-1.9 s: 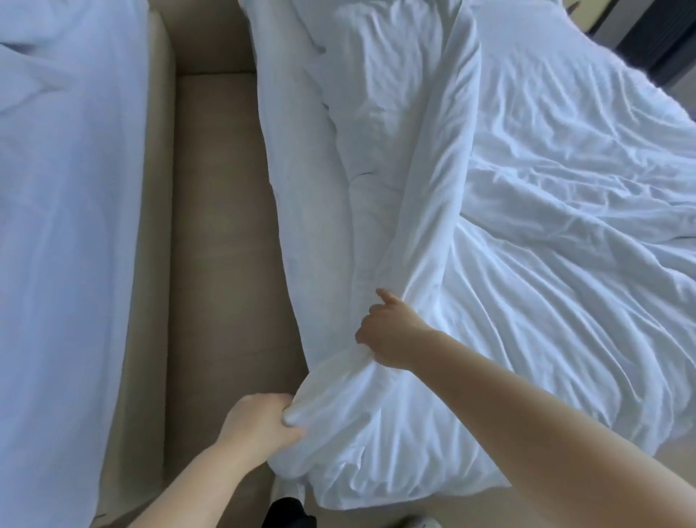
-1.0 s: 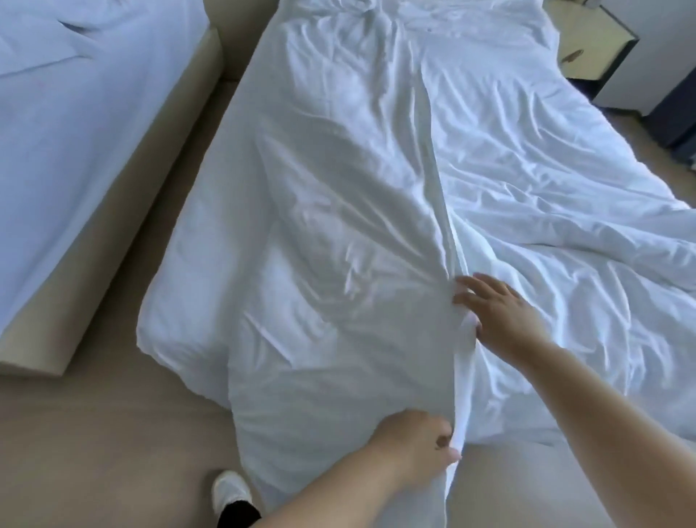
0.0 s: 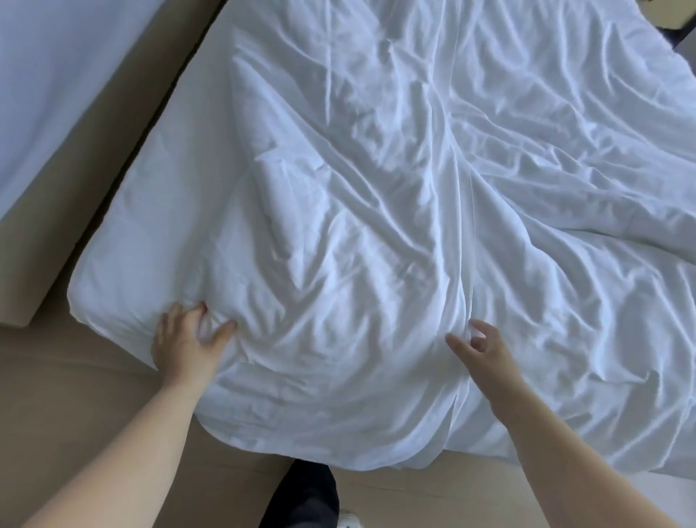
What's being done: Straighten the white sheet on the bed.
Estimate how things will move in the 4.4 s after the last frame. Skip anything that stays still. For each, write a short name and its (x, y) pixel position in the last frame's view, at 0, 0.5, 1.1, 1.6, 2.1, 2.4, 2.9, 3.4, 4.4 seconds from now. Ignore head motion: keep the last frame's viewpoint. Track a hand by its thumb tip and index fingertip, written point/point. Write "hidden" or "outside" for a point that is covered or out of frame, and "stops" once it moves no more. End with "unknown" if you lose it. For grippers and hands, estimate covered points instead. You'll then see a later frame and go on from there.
white duvet sheet: (435, 163) (453, 161) (543, 194) (603, 212) (543, 140) (496, 116) (634, 13) (603, 150) (663, 243)
left hand: (228, 321)/(201, 305) (229, 296)/(207, 303) (319, 379)/(276, 353) (419, 383)/(385, 336) (443, 217)/(390, 203) (452, 201)/(403, 185) (683, 126)/(634, 85) (618, 228)/(539, 216) (651, 354)/(619, 324)
right hand: (443, 334)/(460, 319) (464, 324)/(464, 331) (563, 373)/(592, 386) (644, 430)/(676, 450) (565, 250)/(563, 245) (494, 154)/(491, 163) outside (614, 233)/(603, 204) outside/(685, 302)

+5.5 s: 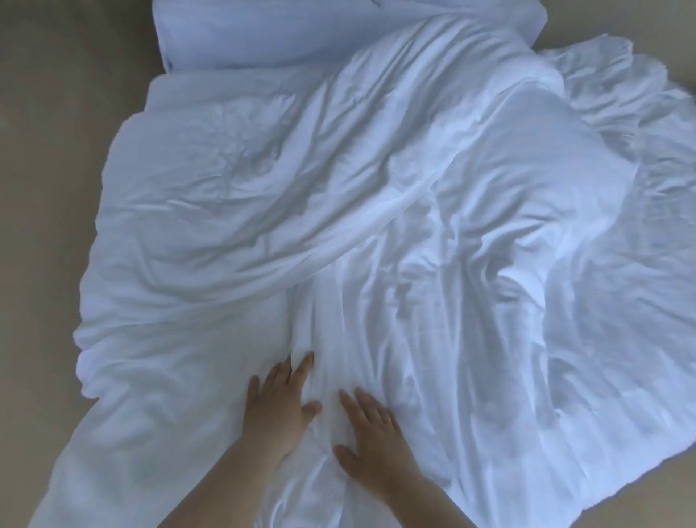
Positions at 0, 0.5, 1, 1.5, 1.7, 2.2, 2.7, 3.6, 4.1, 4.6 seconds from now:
white duvet sheet: (359, 272) (357, 260) (405, 215) (406, 212) (407, 207) (496, 188) (560, 179) (590, 148) (594, 174) (671, 176)
left hand: (318, 391)/(304, 338) (365, 314)/(341, 315) (368, 281)/(339, 287) (364, 279)/(336, 285) (375, 274)/(350, 284) (570, 229)/(541, 182) (598, 173)/(582, 139) (639, 141)/(607, 145) (672, 170)/(625, 168) outside
right hand: (336, 440)/(359, 381) (396, 306)/(399, 268) (442, 164)/(427, 119) (475, 126)/(456, 114) (493, 108)/(471, 109) (563, 230)/(541, 207) (640, 147)/(632, 144) (690, 104)/outside outside outside

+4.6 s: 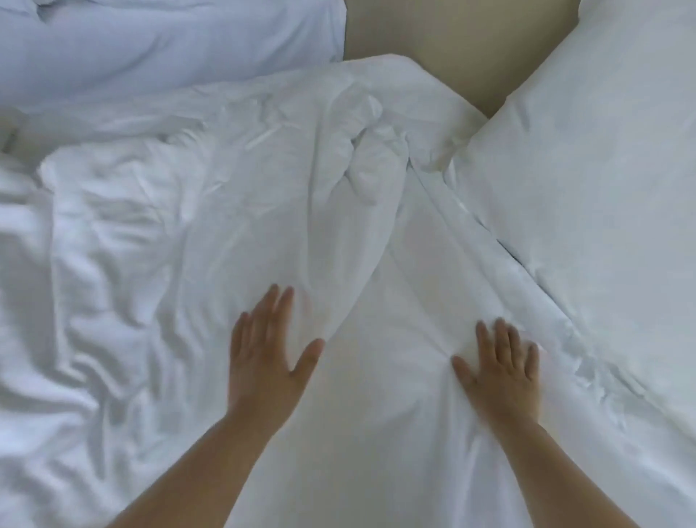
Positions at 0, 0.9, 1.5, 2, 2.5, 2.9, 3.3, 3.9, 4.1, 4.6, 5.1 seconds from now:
white duvet sheet: (207, 381) (307, 320) (319, 351) (300, 333) (348, 299) (328, 318) (326, 393) (322, 470) (300, 487) outside outside
left hand: (324, 323)/(288, 289) (440, 316)/(415, 281) (307, 377)/(364, 329) (385, 322)/(358, 263) (451, 308)/(408, 265) (428, 331)/(384, 280) outside outside outside outside outside
right hand: (458, 347)/(487, 312) (475, 339)/(483, 322) (559, 251)/(562, 250) (474, 268)/(479, 270) (587, 222)/(586, 195) (575, 250)/(593, 223) outside/(686, 505) outside outside unknown

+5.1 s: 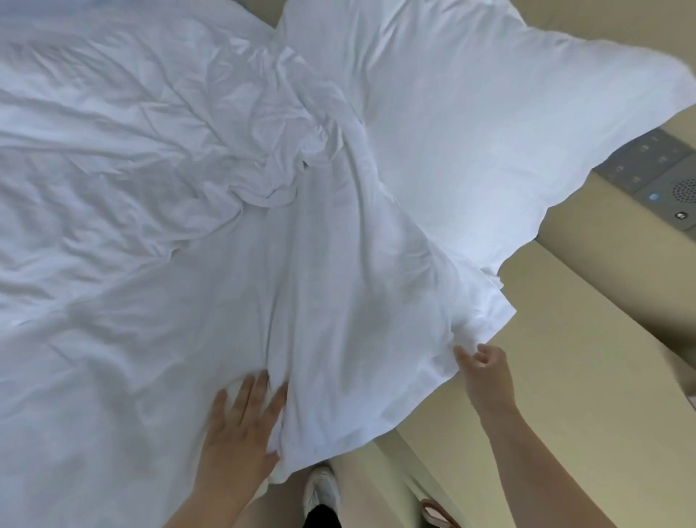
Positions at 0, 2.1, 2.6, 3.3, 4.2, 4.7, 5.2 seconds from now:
white duvet sheet: (163, 283) outside (24, 157) outside outside outside outside
left hand: (268, 511)/(287, 368) outside (52, 191)/(62, 195) outside outside outside (9, 189)/(9, 157)
right hand: (443, 340)/(456, 347) outside (264, 57)/(273, 43) outside outside outside (124, 182)/(137, 176)

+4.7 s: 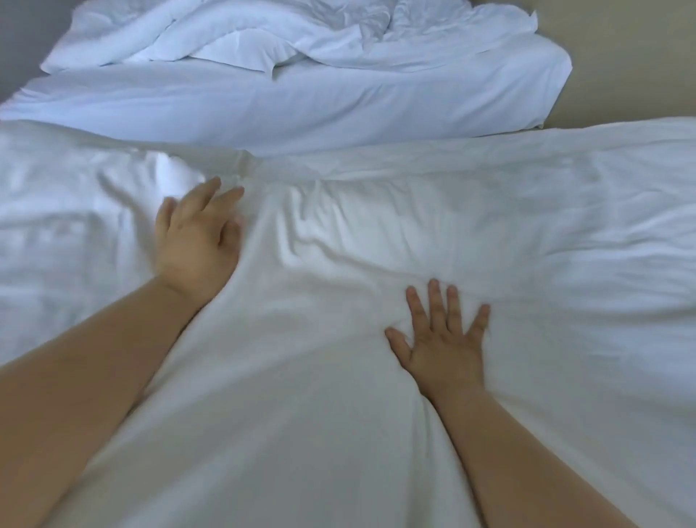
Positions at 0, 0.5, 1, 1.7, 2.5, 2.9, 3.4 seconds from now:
white duvet sheet: (294, 348) outside outside hidden hidden hidden hidden
left hand: (248, 216)/(239, 185) outside outside unknown
right hand: (385, 334)/(407, 282) outside outside unknown

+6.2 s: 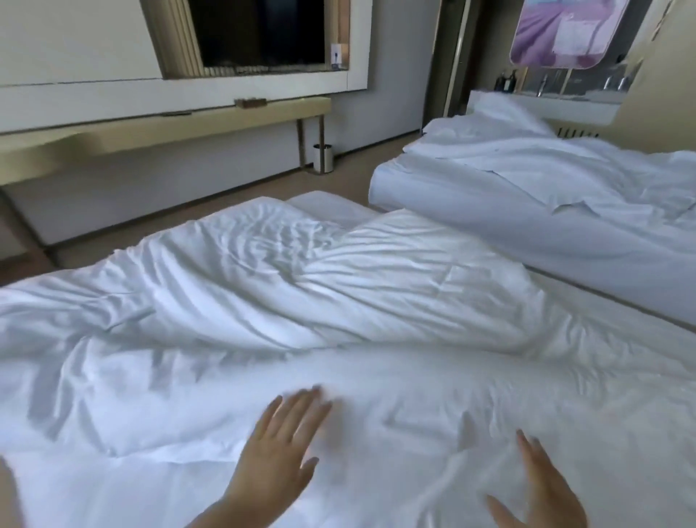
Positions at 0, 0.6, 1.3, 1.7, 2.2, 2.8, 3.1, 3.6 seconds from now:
white duvet sheet: (381, 359) (236, 334) (253, 290) (237, 257) (203, 261) (114, 220) (112, 204) (183, 239)
left hand: (320, 468)/(340, 393) (99, 413)/(105, 387) (196, 194)/(201, 201) (162, 234)/(207, 232) (107, 304)/(132, 260) (36, 218)/(56, 232) (122, 152)/(132, 156) (156, 237)/(180, 222)
right hand: (489, 504)/(513, 402) (251, 389)/(259, 359) (255, 223)/(287, 218) (250, 279)/(273, 277) (163, 285)/(203, 250) (130, 221)/(142, 231) (128, 175)/(159, 173) (144, 235)/(184, 246)

